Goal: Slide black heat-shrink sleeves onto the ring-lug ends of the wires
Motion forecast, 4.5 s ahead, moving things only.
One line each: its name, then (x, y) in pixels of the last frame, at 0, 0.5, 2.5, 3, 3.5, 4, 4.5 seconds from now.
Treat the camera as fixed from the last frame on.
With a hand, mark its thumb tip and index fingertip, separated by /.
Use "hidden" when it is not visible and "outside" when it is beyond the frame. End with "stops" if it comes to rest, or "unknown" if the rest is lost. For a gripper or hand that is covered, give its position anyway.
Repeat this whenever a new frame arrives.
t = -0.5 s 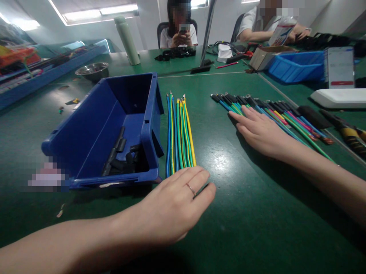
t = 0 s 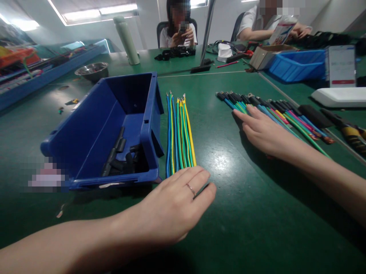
bunch of sleeved colored wires: (281, 122) (282, 121) (275, 126) stops
green-yellow ring-lug wire: hidden hidden (188, 138) (189, 139) (190, 140) (219, 126) (212, 133)
right hand: (240, 122)/(231, 111) (241, 124)/(233, 113) (199, 177)/(196, 176) (198, 176)/(196, 178) (203, 177)/(195, 181) (238, 129)/(234, 140) (220, 150)/(205, 137)

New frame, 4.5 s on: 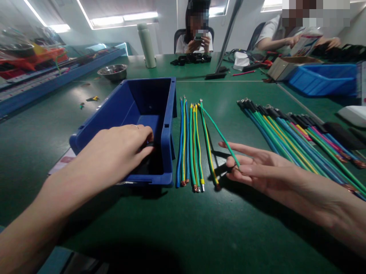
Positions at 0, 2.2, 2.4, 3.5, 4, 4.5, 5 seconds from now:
green-yellow ring-lug wire: (226, 142) (272, 171) (276, 171) (273, 182) (267, 191) (272, 196) (274, 189)
black heat-shrink sleeve: hidden (199, 161) (199, 161) (199, 161) (205, 173) (208, 177) (208, 167)
left hand: (149, 148)/(147, 148) (193, 161)/(193, 154) (192, 160)/(192, 154) (189, 157)/(194, 153) (196, 166)/(202, 166) (202, 170)/(205, 171) (190, 162)/(190, 153)
right hand: (235, 161)/(218, 145) (246, 150)/(236, 140) (253, 144)/(240, 145) (237, 173)/(238, 186) (232, 185)/(229, 193) (235, 186)/(229, 197) (244, 177)/(236, 187)

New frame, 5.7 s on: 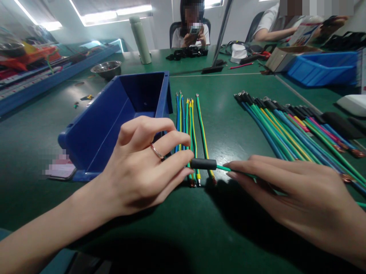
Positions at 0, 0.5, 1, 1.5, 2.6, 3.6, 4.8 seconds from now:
green-yellow ring-lug wire: (270, 183) (269, 183) (270, 185) (270, 181) (269, 187) (270, 186) (266, 196)
black heat-shrink sleeve: (204, 164) (205, 168) (207, 173) (210, 168) (209, 179) (208, 180) (204, 180)
left hand: (188, 159)/(186, 159) (190, 159)/(188, 162) (192, 162)/(190, 165) (195, 167)/(189, 161) (198, 171)/(190, 173) (199, 171)/(183, 176) (195, 167)/(186, 172)
right hand: (240, 170)/(233, 183) (240, 173)/(226, 176) (233, 173)/(230, 184) (240, 168)/(237, 181) (237, 175)/(237, 193) (231, 182)/(232, 191) (231, 185)/(248, 203)

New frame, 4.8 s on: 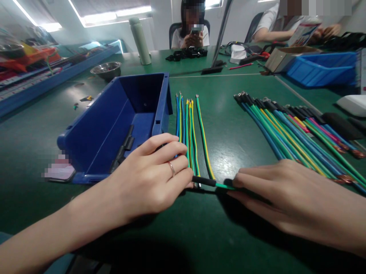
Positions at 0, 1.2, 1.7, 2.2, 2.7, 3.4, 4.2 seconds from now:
green-yellow ring-lug wire: (266, 198) (259, 188) (251, 184) (249, 182) (242, 173) (236, 145) (256, 127)
black heat-shrink sleeve: (204, 181) (225, 133) (230, 124) (229, 125) (227, 121) (225, 105) (237, 98)
left hand: (195, 168)/(186, 174) (147, 144)/(147, 150) (148, 144)/(149, 149) (148, 145)/(149, 150) (144, 148)/(150, 151) (144, 148)/(147, 153) (147, 148)/(155, 153)
right hand: (231, 186)/(248, 205) (231, 154)/(252, 169) (235, 149)/(248, 159) (260, 255)/(264, 242) (280, 267)/(266, 260) (235, 157)/(238, 161) (252, 135)/(250, 137)

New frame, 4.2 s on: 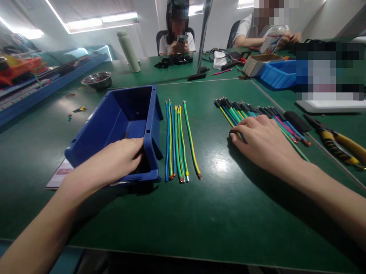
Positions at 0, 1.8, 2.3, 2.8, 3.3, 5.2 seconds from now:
green ring-lug wire with yellow collars: (183, 142) (185, 150) (186, 165) (189, 167) (194, 177) (204, 179)
left hand: (143, 152)/(150, 156) (147, 143)/(145, 147) (148, 144)/(148, 150) (147, 145)/(150, 151) (146, 141)/(146, 149) (148, 146)/(152, 148)
right hand: (231, 134)/(232, 135) (193, 194)/(186, 180) (193, 219)/(186, 185) (196, 212)/(189, 184) (197, 194)/(190, 181) (206, 179)/(199, 182)

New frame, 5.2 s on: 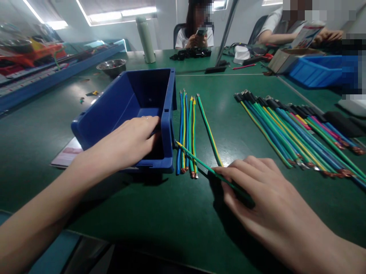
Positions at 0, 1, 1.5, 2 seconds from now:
green ring-lug wire with yellow collars: (220, 177) (263, 162) (278, 173) (275, 180)
left hand: (158, 133)/(161, 137) (156, 119)/(157, 127) unknown
right hand: (225, 177)/(215, 180) (253, 161)/(241, 159) (272, 174)/(252, 167) (274, 177)/(251, 173)

